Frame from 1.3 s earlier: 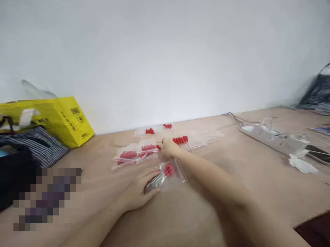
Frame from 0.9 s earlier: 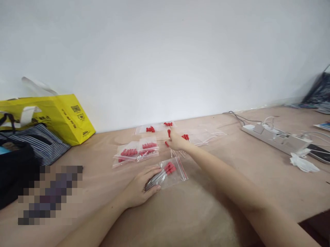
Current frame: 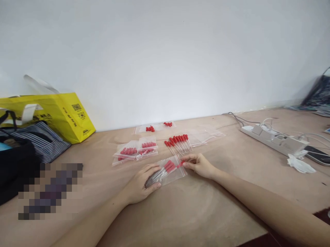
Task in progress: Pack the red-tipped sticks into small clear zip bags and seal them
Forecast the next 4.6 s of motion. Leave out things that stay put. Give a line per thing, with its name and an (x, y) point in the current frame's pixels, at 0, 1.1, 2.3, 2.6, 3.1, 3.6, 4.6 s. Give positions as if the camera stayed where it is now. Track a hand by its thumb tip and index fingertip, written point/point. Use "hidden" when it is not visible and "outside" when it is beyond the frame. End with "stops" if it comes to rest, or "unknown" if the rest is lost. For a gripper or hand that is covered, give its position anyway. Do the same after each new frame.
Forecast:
clear zip bag: (166, 172) (166, 172) (166, 172) (166, 172) (165, 173) (169, 178) (166, 165)
red-tipped stick: (170, 149) (169, 145) (181, 165) (175, 174) (167, 178) hidden hidden
left hand: (159, 184)/(163, 168) (158, 184)/(162, 168) (159, 183)/(163, 168) (159, 184)/(162, 168) (158, 183)/(163, 168) (156, 175)/(167, 170) (157, 179)/(160, 179)
right hand: (182, 165)/(181, 162) (165, 141)/(166, 141) (189, 155)/(191, 156) (184, 172)/(183, 167) (176, 178)/(181, 169) (185, 166)/(184, 165) (181, 175)/(179, 172)

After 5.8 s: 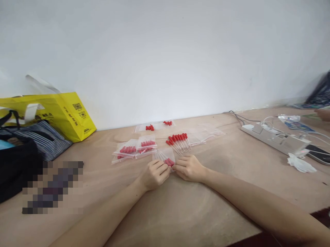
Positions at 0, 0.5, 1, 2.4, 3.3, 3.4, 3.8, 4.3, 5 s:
clear zip bag: (165, 160) (166, 159) (164, 160) (152, 141) (157, 141) stops
clear zip bag: hidden hidden hidden (203, 135) (165, 175) (165, 175) (164, 176) (163, 174) (163, 173)
left hand: (170, 170)/(170, 172) (166, 170)/(165, 173) (155, 172)/(156, 174) (155, 136)/(155, 136) (158, 179)/(161, 176) (160, 182)/(164, 168) (163, 185)/(165, 163) (162, 185)/(161, 161) (161, 183)/(160, 163)
right hand: (174, 169)/(176, 171) (175, 168)/(175, 170) (175, 168)/(176, 169) (209, 139)/(206, 140) (177, 168)/(171, 172) (176, 168)/(171, 169) (176, 179)/(174, 177) (178, 181)/(167, 179) (172, 144)/(174, 146)

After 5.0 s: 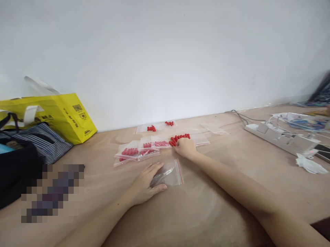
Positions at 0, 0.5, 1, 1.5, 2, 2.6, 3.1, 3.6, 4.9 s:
red-tipped stick: (180, 147) (177, 146) (197, 146) (186, 159) (176, 169) (172, 177) (169, 177) stops
red-tipped stick: hidden hidden hidden hidden hidden hidden (182, 146) (181, 139) (182, 172)
left hand: (165, 186)/(163, 165) (165, 186)/(164, 165) (166, 185)/(164, 164) (167, 185)/(165, 164) (171, 184)/(168, 163) (162, 189)/(165, 170) stops
right hand: (175, 145)/(177, 147) (174, 146)/(172, 145) (192, 149)/(198, 138) (185, 157)/(189, 154) (184, 162)/(184, 161) (179, 171)/(179, 173) (177, 144)/(179, 147) (177, 138)/(177, 141) (188, 171)/(189, 165)

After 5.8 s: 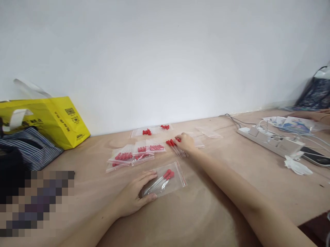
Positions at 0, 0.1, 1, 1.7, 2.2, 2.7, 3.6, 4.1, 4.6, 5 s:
red-tipped stick: (181, 145) (178, 144) (188, 162) (167, 182) hidden hidden hidden hidden hidden hidden
red-tipped stick: hidden hidden (172, 150) (172, 150) (172, 150) (173, 157) (176, 174) (166, 184) hidden hidden
right hand: (175, 140)/(175, 139) (170, 139)/(172, 138) (195, 147)/(197, 152) (176, 179)/(178, 175) (170, 150)/(170, 147) unknown

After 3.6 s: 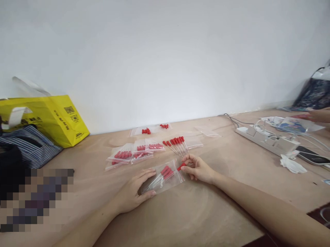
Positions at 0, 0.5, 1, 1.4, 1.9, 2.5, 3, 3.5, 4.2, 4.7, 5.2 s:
clear zip bag: (162, 178) (162, 179) (162, 178) (162, 178) (163, 177) (162, 176) (161, 179) (166, 170) (165, 166) stops
red-tipped stick: (174, 172) (164, 182) hidden hidden hidden hidden hidden hidden hidden hidden hidden
red-tipped stick: (169, 148) (169, 148) (169, 148) (168, 144) (187, 158) (167, 180) (160, 185) hidden hidden hidden hidden
left hand: (155, 192)/(157, 174) (155, 192)/(159, 173) (154, 192)/(158, 174) (154, 194)/(158, 175) (155, 190)/(158, 172) (155, 190)/(158, 173) (155, 189)/(158, 172) (152, 168)/(157, 163) (155, 180)/(158, 181) (155, 178)/(156, 181) (165, 175)/(167, 177)
right hand: (181, 169)/(182, 164) (173, 178)/(175, 179) (171, 144)/(171, 145) (164, 139)/(165, 140) (194, 142)/(195, 147) (179, 175)/(179, 171) (174, 180)/(177, 177) (187, 174)/(179, 171) (177, 178)/(176, 176) (178, 175)/(178, 175) (174, 174)/(176, 176)

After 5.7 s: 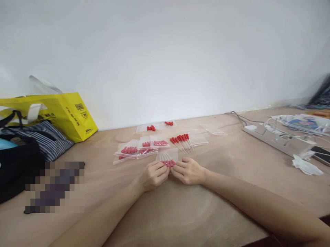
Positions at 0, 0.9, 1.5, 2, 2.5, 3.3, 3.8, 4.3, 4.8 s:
clear zip bag: (168, 159) (170, 164) (171, 133) (161, 139) stops
clear zip bag: (198, 139) (198, 139) (198, 139) (198, 139) (198, 137) (170, 180) (168, 178) (166, 178) hidden
red-tipped stick: hidden hidden hidden hidden (191, 140) (191, 140) (191, 140) (194, 138) (192, 156)
left hand: (169, 172)/(170, 174) (162, 179)/(161, 179) (156, 169)/(159, 169) (155, 170)/(159, 171) (156, 169)/(159, 170) (167, 191)/(173, 172) (166, 191)/(170, 173) (163, 187)/(168, 172) unknown
right hand: (173, 173)/(176, 175) (180, 170)/(175, 169) (177, 131)/(177, 134) (181, 137)/(180, 136) (201, 135)/(201, 136) unknown

